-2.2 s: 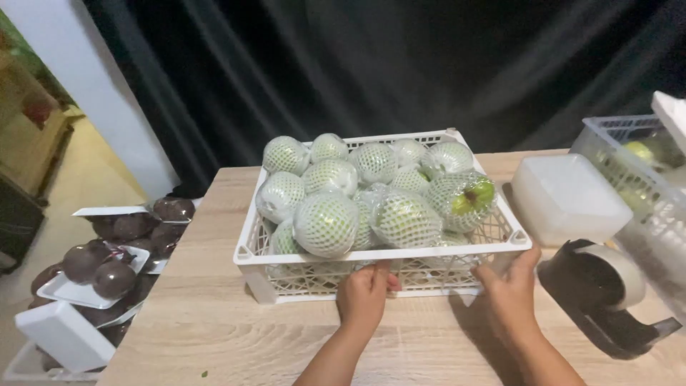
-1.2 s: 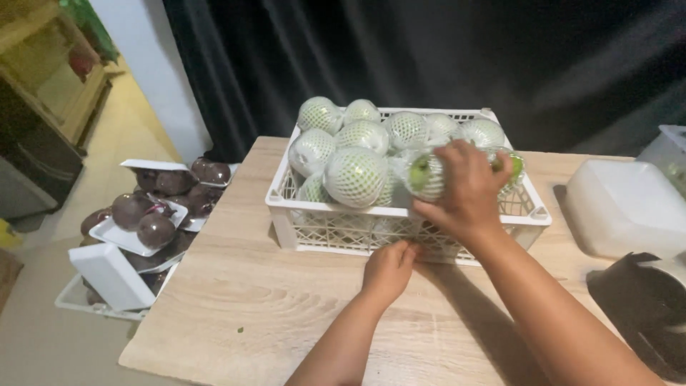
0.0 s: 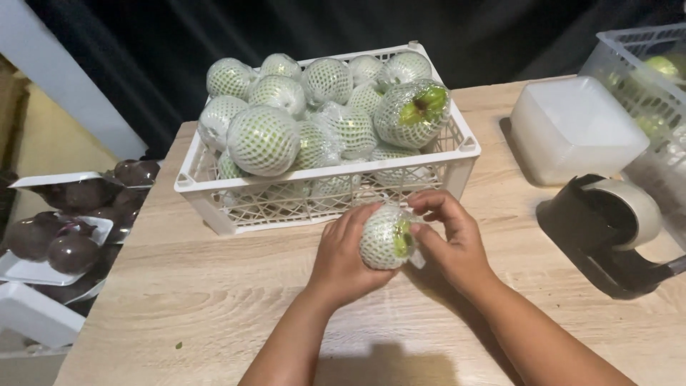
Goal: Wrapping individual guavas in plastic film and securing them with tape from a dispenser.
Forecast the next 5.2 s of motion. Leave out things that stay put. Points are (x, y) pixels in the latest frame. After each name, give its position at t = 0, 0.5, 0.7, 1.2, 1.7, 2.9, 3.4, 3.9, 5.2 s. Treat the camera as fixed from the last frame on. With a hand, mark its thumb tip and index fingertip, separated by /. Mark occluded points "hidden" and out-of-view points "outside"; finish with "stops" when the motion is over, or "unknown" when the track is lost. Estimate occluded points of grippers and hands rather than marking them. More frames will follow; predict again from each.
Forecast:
guava in foam net and plastic film: (386, 238) (388, 241) (385, 239) (372, 238) (371, 232) (396, 243) (389, 238) (374, 233) (378, 241)
left hand: (394, 274)/(378, 205) (396, 271)/(372, 203) (395, 267)/(367, 200) (384, 259)/(363, 199) (388, 255)/(358, 199) (355, 255)/(383, 220) (389, 257)/(368, 206) (373, 255)/(355, 197) (388, 259)/(357, 197)
right hand: (410, 226)/(412, 204) (443, 202)/(444, 198) (406, 242)/(404, 233) (401, 237)/(403, 231) (432, 214)/(442, 206) (428, 231)/(422, 224) (442, 214)/(437, 216) (429, 215)/(449, 185) (417, 234)/(417, 236)

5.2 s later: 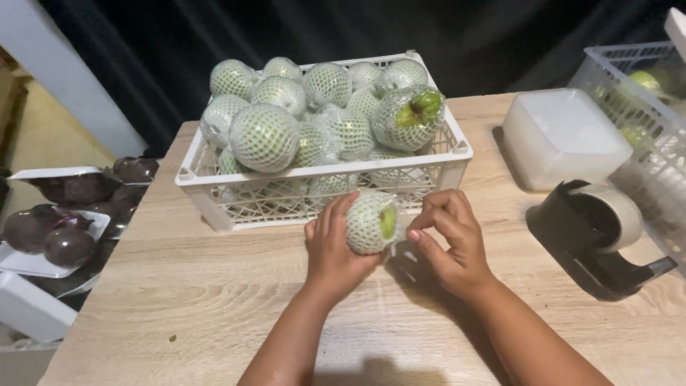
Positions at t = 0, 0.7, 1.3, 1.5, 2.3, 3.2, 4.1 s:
guava in foam net and plastic film: (373, 222) (376, 228) (379, 232) (381, 231) (375, 228) (388, 252) (375, 255)
left hand: (383, 256)/(354, 194) (381, 261)/(363, 200) (393, 273)/(365, 204) (392, 272)/(365, 205) (387, 268)/(357, 203) (413, 279)/(380, 205) (363, 226)/(377, 215)
right hand: (411, 230)/(411, 232) (431, 222)/(425, 215) (400, 227)/(405, 230) (402, 231)/(408, 237) (411, 245)/(415, 224) (399, 242)/(404, 247) (374, 277)/(378, 231)

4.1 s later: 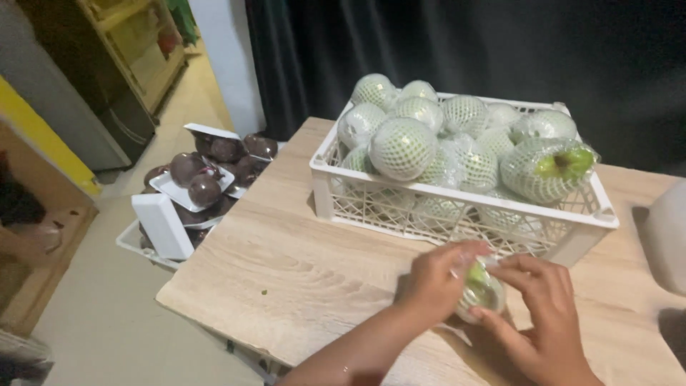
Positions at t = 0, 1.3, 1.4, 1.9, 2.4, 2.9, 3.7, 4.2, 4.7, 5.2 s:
guava in foam net and plastic film: (478, 292) (483, 266) (486, 269) (516, 270) (500, 287) (482, 250) (467, 249) stops
black tape dispenser with clear tape roll: (675, 336) (675, 336) (675, 336) (675, 336) (675, 336) (675, 336) (672, 323) (673, 319) (660, 301) (665, 298)
left hand: (470, 260)/(488, 254) (443, 250)/(453, 261) (449, 256)/(464, 264) (487, 295)/(473, 293) (510, 335)/(493, 247) (484, 265)/(459, 227) (462, 247)/(457, 239) stops
right hand: (473, 313)/(494, 269) (505, 308)/(506, 235) (490, 304)/(507, 241) (549, 258)/(504, 250) (520, 256)/(483, 280) outside (682, 356)/outside outside outside outside

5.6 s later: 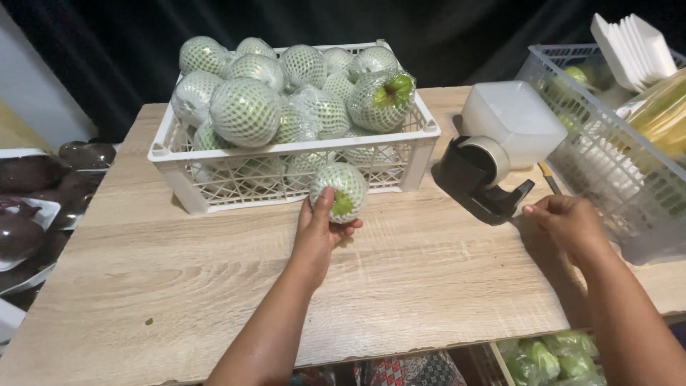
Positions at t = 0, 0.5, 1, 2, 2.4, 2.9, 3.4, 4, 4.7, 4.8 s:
guava in foam net and plastic film: (339, 192) (366, 204) (366, 204) (373, 195) (364, 197) (365, 193) (370, 198) (363, 202) (360, 204) (362, 208)
strip of clear tape: (521, 212) (431, 222) (377, 210) (382, 206) (381, 205) hidden hidden hidden hidden hidden
left hand: (329, 189)/(332, 189) (359, 200)/(353, 196) (372, 211)/(344, 195) (373, 210)/(347, 179) (367, 205)/(337, 185) (373, 213)/(334, 179) (369, 215)/(342, 182) (368, 210)/(337, 188) stops
right hand: (523, 208)/(530, 219) (431, 219)/(433, 212) (376, 211)/(388, 193) (380, 207)/(403, 191) (393, 200)/(388, 209) (375, 208)/(376, 219) (387, 205)/(391, 216) (380, 214)/(386, 225) (388, 213)/(387, 220) (390, 210)/(389, 216)

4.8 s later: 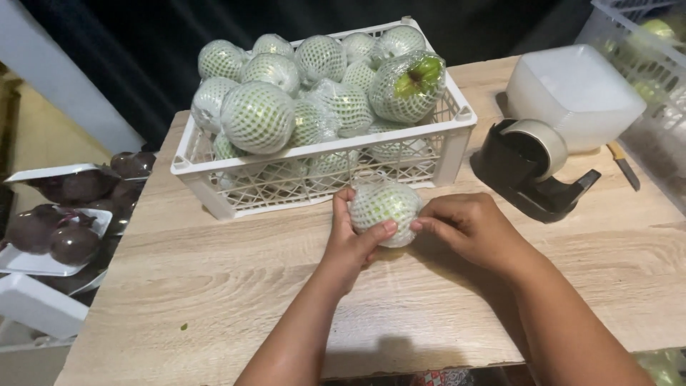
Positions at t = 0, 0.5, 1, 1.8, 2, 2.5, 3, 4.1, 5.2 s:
guava in foam net and plastic film: (386, 213) (396, 226) (398, 225) (397, 220) (396, 219) (391, 218) (415, 231) (391, 214) (381, 209)
left hand: (394, 222)/(362, 193) (396, 236)/(375, 207) (384, 220)/(385, 202) (392, 224)/(377, 201) (392, 224)/(374, 202) (395, 228)/(370, 199) (420, 269)/(402, 213) (398, 237)/(386, 184) (386, 235)/(375, 180)
right hand: (417, 217)/(416, 222) (417, 227)/(453, 220) (427, 215)/(409, 189) (407, 233)/(406, 191) (396, 262)/(405, 195) (420, 209)/(407, 186) (409, 262)/(402, 200) (428, 185)/(428, 178) (407, 217)/(406, 213)

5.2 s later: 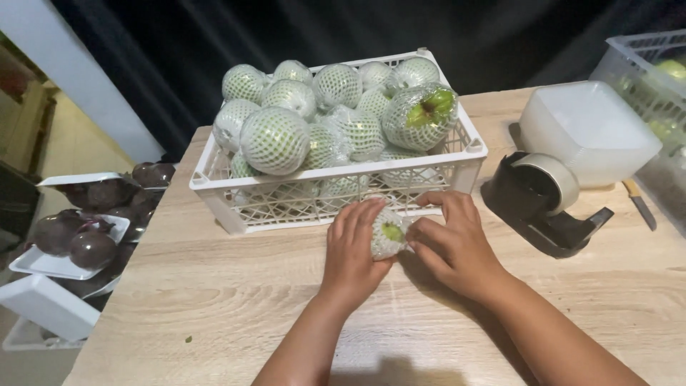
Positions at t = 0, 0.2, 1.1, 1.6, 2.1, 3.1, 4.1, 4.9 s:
guava in foam net and plastic film: (387, 233) (385, 230) (398, 237) (399, 239) (394, 233) (396, 252) (381, 251) (400, 268)
left hand: (391, 258)/(383, 203) (395, 255)/(376, 201) (399, 264)/(395, 208) (392, 262)/(395, 209) (398, 259)/(383, 205) (431, 274)/(387, 205) (354, 220)/(376, 216) (363, 228)/(368, 256)
right hand: (413, 242)/(412, 238) (436, 229)/(437, 226) (434, 230)/(438, 197) (462, 209)/(470, 188) (423, 244)/(428, 221) (407, 247)/(409, 252) (375, 291)/(379, 230) (413, 283)/(390, 232)

